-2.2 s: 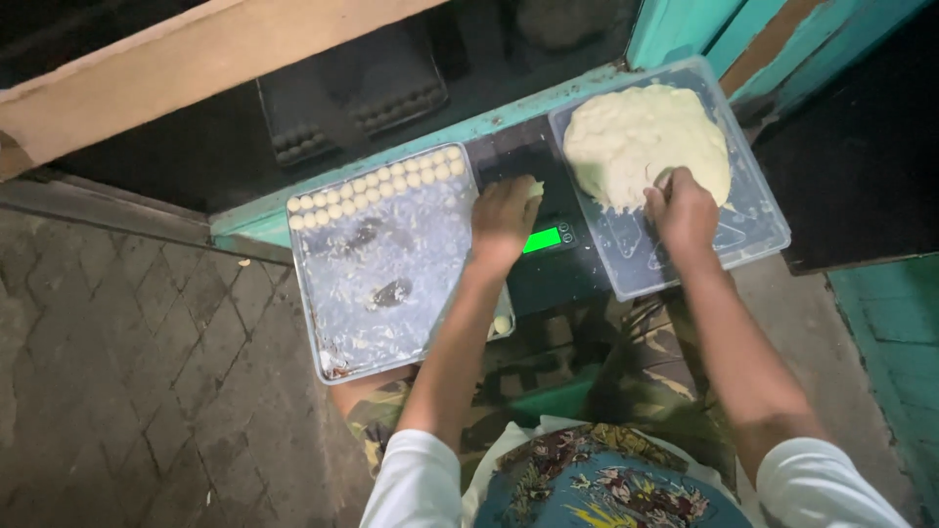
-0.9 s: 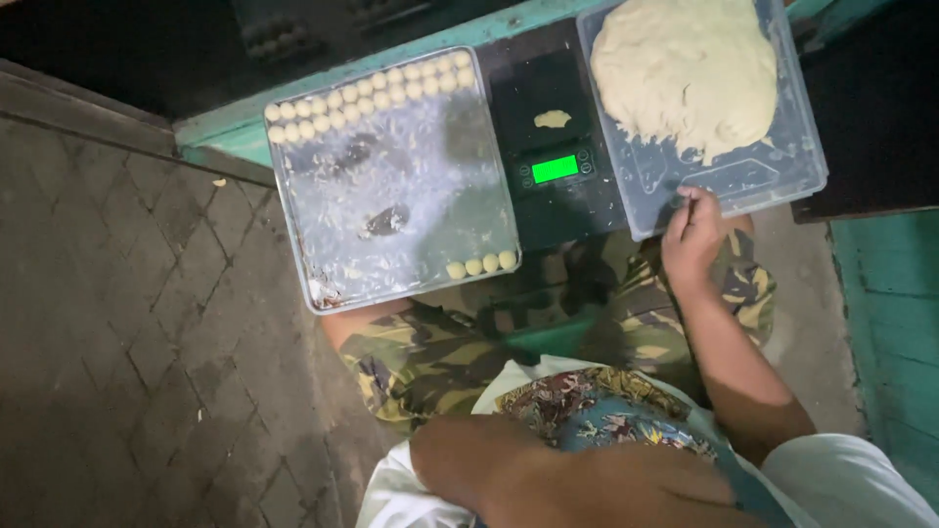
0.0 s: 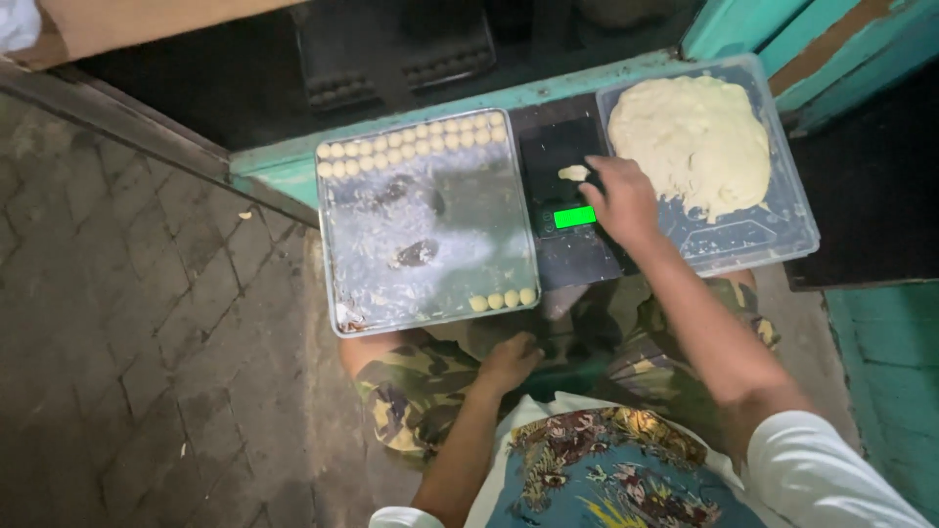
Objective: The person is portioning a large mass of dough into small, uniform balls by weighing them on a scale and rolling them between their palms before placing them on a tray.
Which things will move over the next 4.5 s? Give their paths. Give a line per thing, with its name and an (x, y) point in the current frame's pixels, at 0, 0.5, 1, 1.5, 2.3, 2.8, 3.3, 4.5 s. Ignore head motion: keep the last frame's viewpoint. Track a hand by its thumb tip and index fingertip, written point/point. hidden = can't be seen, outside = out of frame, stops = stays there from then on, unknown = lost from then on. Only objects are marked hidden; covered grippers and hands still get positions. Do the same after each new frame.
small dough portion: (574, 173) (571, 165) (560, 216) (551, 263) (558, 195) (562, 156) stops
tiny dough scrap: hidden hidden hidden (671, 230) (717, 235) hidden hidden hidden
left hand: (535, 353)/(530, 340) (538, 353)/(538, 338) (563, 305)/(569, 330) (540, 263)/(545, 265) (583, 167)/(588, 134) (583, 370)/(591, 345) (551, 348)/(545, 337) (544, 347)/(535, 335)
right hand: (582, 188)/(589, 163) (565, 170)/(564, 162) (570, 318)/(573, 307) (671, 241)/(669, 231) (730, 238)/(715, 241) (721, 183)/(728, 180) (673, 177)/(676, 169) (639, 166)/(640, 160)

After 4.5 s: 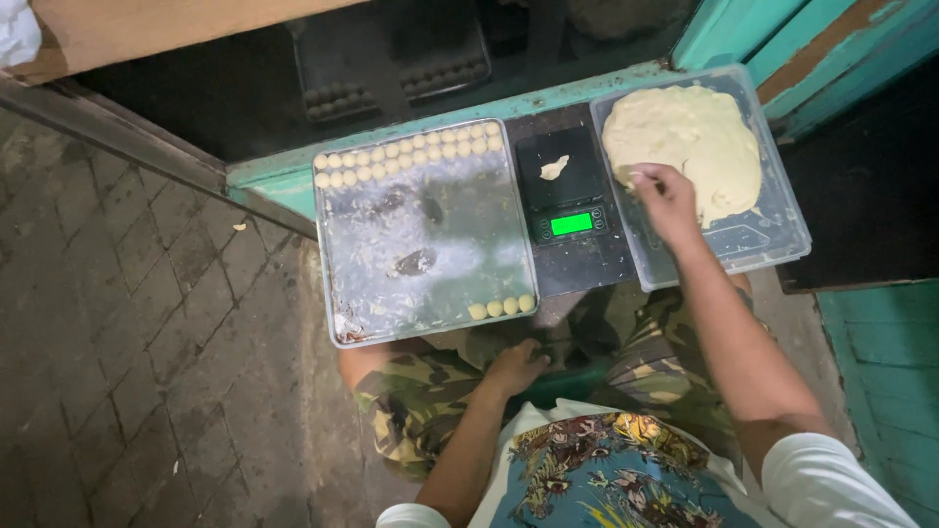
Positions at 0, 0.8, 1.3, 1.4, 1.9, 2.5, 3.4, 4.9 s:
right hand: (635, 180)/(636, 174) (584, 158)/(578, 151) (646, 155)/(648, 146) (671, 174)/(675, 164) (698, 266)/(704, 260) (654, 210)/(668, 202) (622, 195)/(623, 193) (641, 200)/(651, 191)

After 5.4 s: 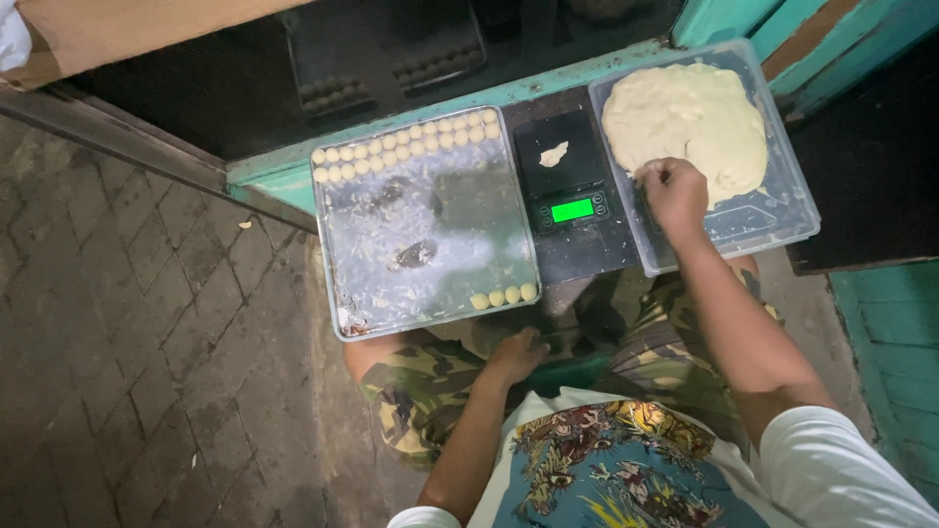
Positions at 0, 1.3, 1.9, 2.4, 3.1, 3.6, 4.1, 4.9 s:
small dough portion: (553, 154) (553, 154) (553, 154) (545, 166) (520, 344) hidden hidden hidden
left hand: (545, 347)/(534, 336) (535, 347)/(528, 335) (541, 356)/(532, 342) (548, 359)/(540, 346) (497, 312)/(520, 292) (537, 311)/(535, 306) (506, 421)/(553, 326) (486, 381)/(516, 306)
right hand: (649, 174)/(653, 173) (644, 163)/(650, 156) (553, 160)/(546, 152) (548, 169)/(545, 167) (522, 374)/(525, 317) (530, 468)/(507, 358) (584, 478)/(549, 352) outside/(532, 425)

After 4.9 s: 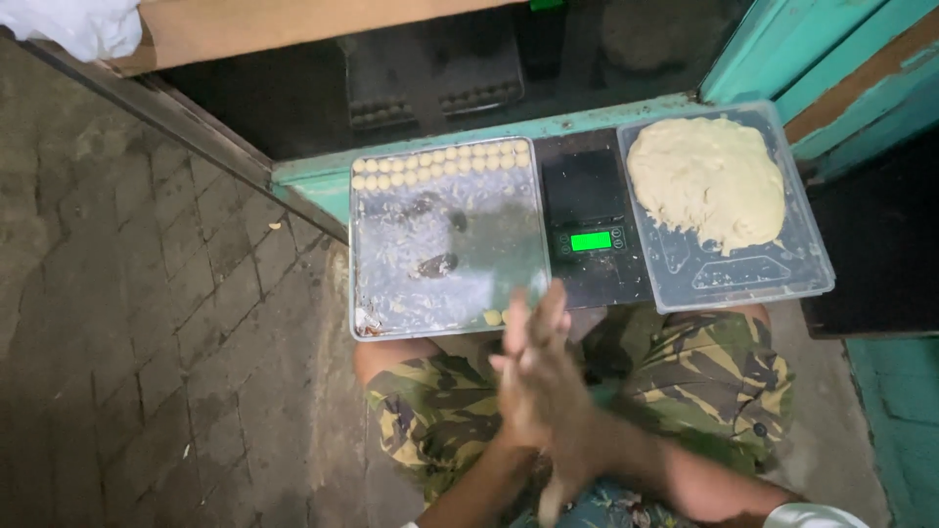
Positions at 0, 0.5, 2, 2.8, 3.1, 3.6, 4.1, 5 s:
small dough portion: hidden hidden (526, 348) (474, 311) stops
left hand: (496, 356)/(529, 296) (539, 367)/(563, 328) (528, 345)/(519, 329) (469, 309)/(473, 295) (471, 312)/(470, 296) (482, 317)/(472, 292) (578, 357)/(576, 329) (695, 303)/(676, 290)
right hand: (560, 488)/(538, 381) (542, 406)/(540, 351) (526, 359)/(535, 314) (569, 323)/(573, 287) (570, 322)/(573, 289) (575, 318)/(579, 286) (736, 244)/(774, 223) (738, 250)/(759, 227)

